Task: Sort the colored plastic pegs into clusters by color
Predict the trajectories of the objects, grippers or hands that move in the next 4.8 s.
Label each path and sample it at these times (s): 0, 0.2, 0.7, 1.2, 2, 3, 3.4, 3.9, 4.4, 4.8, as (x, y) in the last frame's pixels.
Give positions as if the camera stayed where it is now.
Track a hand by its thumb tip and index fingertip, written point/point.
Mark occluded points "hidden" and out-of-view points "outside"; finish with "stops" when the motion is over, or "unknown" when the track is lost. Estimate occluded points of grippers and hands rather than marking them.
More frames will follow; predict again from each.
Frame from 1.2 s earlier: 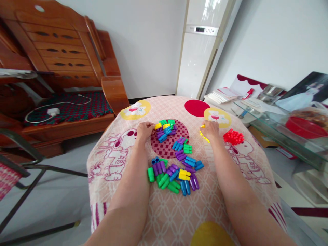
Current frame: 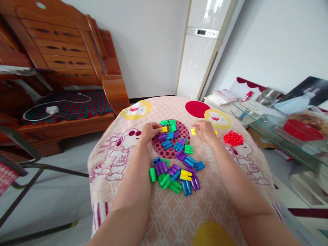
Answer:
yellow plastic peg: (194, 132) (202, 134) (209, 134) (206, 133) hidden hidden hidden hidden hidden hidden
yellow plastic peg: (164, 129) (164, 129) (164, 129) (165, 129) (189, 129) (201, 132) hidden hidden hidden hidden
yellow plastic peg: (186, 175) (186, 175) (186, 175) (186, 175) (186, 175) (186, 175) (185, 175) (202, 152) (208, 139) (210, 137)
left hand: (162, 130)/(162, 129) (162, 130)/(162, 129) (162, 130)/(162, 129) (163, 130)/(161, 128) (173, 126)/(171, 126) (168, 125)/(167, 124) (160, 123)/(160, 124) stops
right hand: (196, 130)/(190, 127) (205, 133)/(199, 132) (207, 136)/(206, 133) (205, 134)/(205, 132) (190, 130)/(186, 129) (204, 130)/(197, 131) (188, 170)/(188, 167) (203, 158)/(200, 157) (209, 142)/(209, 142) (209, 139)/(209, 137)

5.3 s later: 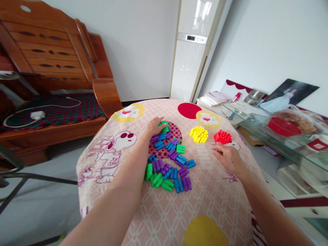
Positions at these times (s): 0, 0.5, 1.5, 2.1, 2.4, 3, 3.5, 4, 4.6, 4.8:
green plastic peg: hidden (187, 146) (250, 154) (240, 156) (245, 159) stops
green plastic peg: (149, 171) (149, 171) (149, 171) (151, 173) (146, 172) (202, 151) (235, 148) (235, 150) (235, 150) (234, 148)
green plastic peg: hidden hidden (172, 153) (172, 153) (172, 153) (172, 153) (172, 153) (172, 153) (176, 149) (192, 152)
blue plastic peg: (159, 145) (162, 153) hidden hidden hidden hidden hidden hidden hidden hidden
left hand: (166, 125)/(165, 120) (176, 143)/(177, 141) (149, 141)/(148, 139) (155, 169)/(150, 165) (149, 169)/(148, 166) (194, 158)/(188, 152) (171, 153)/(170, 150) (159, 148)/(158, 143) (174, 149)/(174, 143) (190, 152)/(191, 148)
right hand: (213, 151)/(211, 153) (200, 154)/(199, 158) (240, 148)/(236, 145) (234, 144)/(235, 139) (237, 142)/(235, 138) (207, 154)/(204, 154) (239, 147)/(238, 150) (241, 144)/(238, 148) (243, 144)/(240, 144) (228, 146)/(231, 141)

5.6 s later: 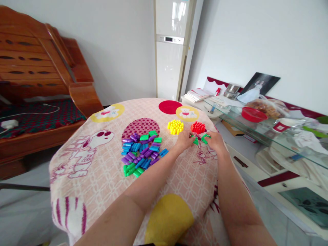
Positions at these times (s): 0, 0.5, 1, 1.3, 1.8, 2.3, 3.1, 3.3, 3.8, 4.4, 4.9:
green plastic peg: (145, 137) (145, 137) (145, 137) (146, 136) (176, 135) (196, 133) (205, 139) hidden hidden hidden hidden
green plastic peg: (153, 133) (153, 133) (153, 133) (153, 133) (153, 133) (153, 133) (154, 134) (154, 134) (154, 135) (180, 144) (199, 137)
left hand: (193, 138)/(194, 137) (199, 144)/(201, 140) (190, 138)/(191, 131) (145, 138)/(147, 136) (174, 137)/(173, 135) (174, 141)/(175, 139) (161, 133)/(162, 132) (152, 129)/(154, 126) (153, 136)/(155, 132) (178, 146)/(182, 142) (170, 138)/(173, 134)
right hand: (206, 137)/(205, 134) (208, 135)/(205, 139) (212, 130)/(210, 130) (209, 128)/(205, 128) (179, 138)/(179, 139) (196, 135)/(195, 132) (212, 144)/(209, 142) (211, 144)/(209, 142) (214, 133)/(211, 130) (182, 147)/(182, 147) (200, 138)/(200, 139)

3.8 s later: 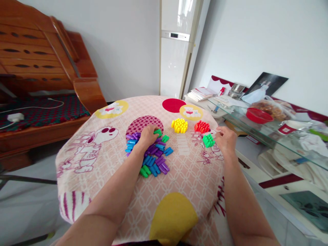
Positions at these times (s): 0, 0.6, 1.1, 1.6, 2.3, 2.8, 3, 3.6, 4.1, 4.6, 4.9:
green plastic peg: (158, 133) (184, 143) (203, 137) (202, 141) hidden hidden hidden hidden hidden hidden hidden
green plastic peg: hidden (137, 163) (137, 163) (137, 163) (137, 148) (141, 144) (157, 139) (179, 137) (215, 136) hidden hidden
green plastic peg: hidden (131, 166) (131, 166) (131, 166) (132, 150) (134, 143) (147, 138) (170, 137) (175, 143) (178, 144) (177, 145)
left hand: (157, 133)/(159, 130) (182, 145)/(186, 141) (175, 137)/(178, 133) (151, 138)/(152, 138) (136, 152)/(136, 148) (139, 146)/(138, 148) (154, 142)/(152, 144) (179, 136)/(177, 139) (183, 145)/(183, 140) (179, 138)/(184, 141) (177, 137)/(183, 141)
right hand: (219, 133)/(215, 130) (187, 146)/(186, 146) (204, 138)/(204, 139) (202, 136)/(203, 136) (200, 135)/(200, 136) (197, 135)/(197, 137) (184, 140)/(183, 139) (184, 140)/(180, 139) (219, 135)/(218, 136) (210, 131)/(209, 133) (178, 148)/(176, 144)

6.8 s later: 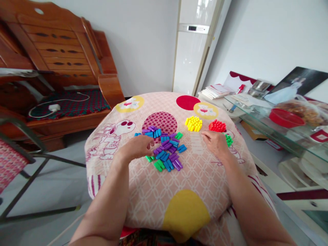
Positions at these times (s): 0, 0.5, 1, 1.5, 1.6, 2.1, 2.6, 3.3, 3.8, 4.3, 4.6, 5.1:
green plastic peg: (150, 157) (175, 142) (201, 136) (232, 145) (231, 145) (229, 145) hidden hidden hidden hidden hidden hidden
green plastic peg: (179, 136) (179, 136) (179, 136) (179, 136) (179, 136) (179, 136) (179, 136) (184, 140) (224, 145) (219, 146) (219, 146) hidden
green plastic peg: (159, 165) (159, 165) (159, 165) (159, 165) (159, 165) (159, 165) (159, 165) (159, 165) (159, 165) (159, 165) (159, 165) (160, 157)
left hand: (152, 153)/(153, 150) (173, 142)/(171, 141) (190, 141)/(189, 139) (185, 140)/(185, 138) (184, 140)/(185, 137) (181, 138)/(182, 136) (177, 135)/(181, 130) (186, 135)/(182, 138) (178, 133)/(175, 135) (170, 130)/(169, 132) (161, 150)/(158, 152) (159, 159)/(160, 160)
right hand: (203, 135)/(200, 136) (186, 142)/(181, 140) (206, 137)/(202, 136) (240, 145)/(231, 145) (240, 146)/(231, 146) (237, 146)/(230, 146) (218, 136)/(215, 138) (186, 144)/(182, 140) (226, 142)/(225, 143) (222, 144)/(222, 145) (217, 138)/(218, 141) (200, 144)/(202, 146)

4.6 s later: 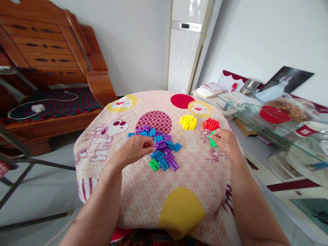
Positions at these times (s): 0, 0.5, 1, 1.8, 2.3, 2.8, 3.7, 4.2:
green plastic peg: (154, 165) (155, 157) (184, 141) (213, 135) (212, 137) hidden hidden hidden
blue plastic peg: (177, 147) (177, 147) (177, 147) (177, 147) (177, 147) (170, 143) (190, 140) (187, 142)
left hand: (155, 149)/(153, 152) (154, 158)/(155, 160) (183, 141)/(182, 144) (159, 129)/(160, 128) (153, 126)/(155, 126) (168, 147)/(173, 140) (145, 133)/(147, 127) (150, 135)/(151, 130)
right hand: (211, 136)/(212, 139) (195, 142)/(196, 144) (182, 147)/(178, 142) (213, 137)/(206, 134) (213, 138)/(206, 138) (175, 145)/(169, 138) (196, 142)/(195, 138) (186, 144)/(184, 141)

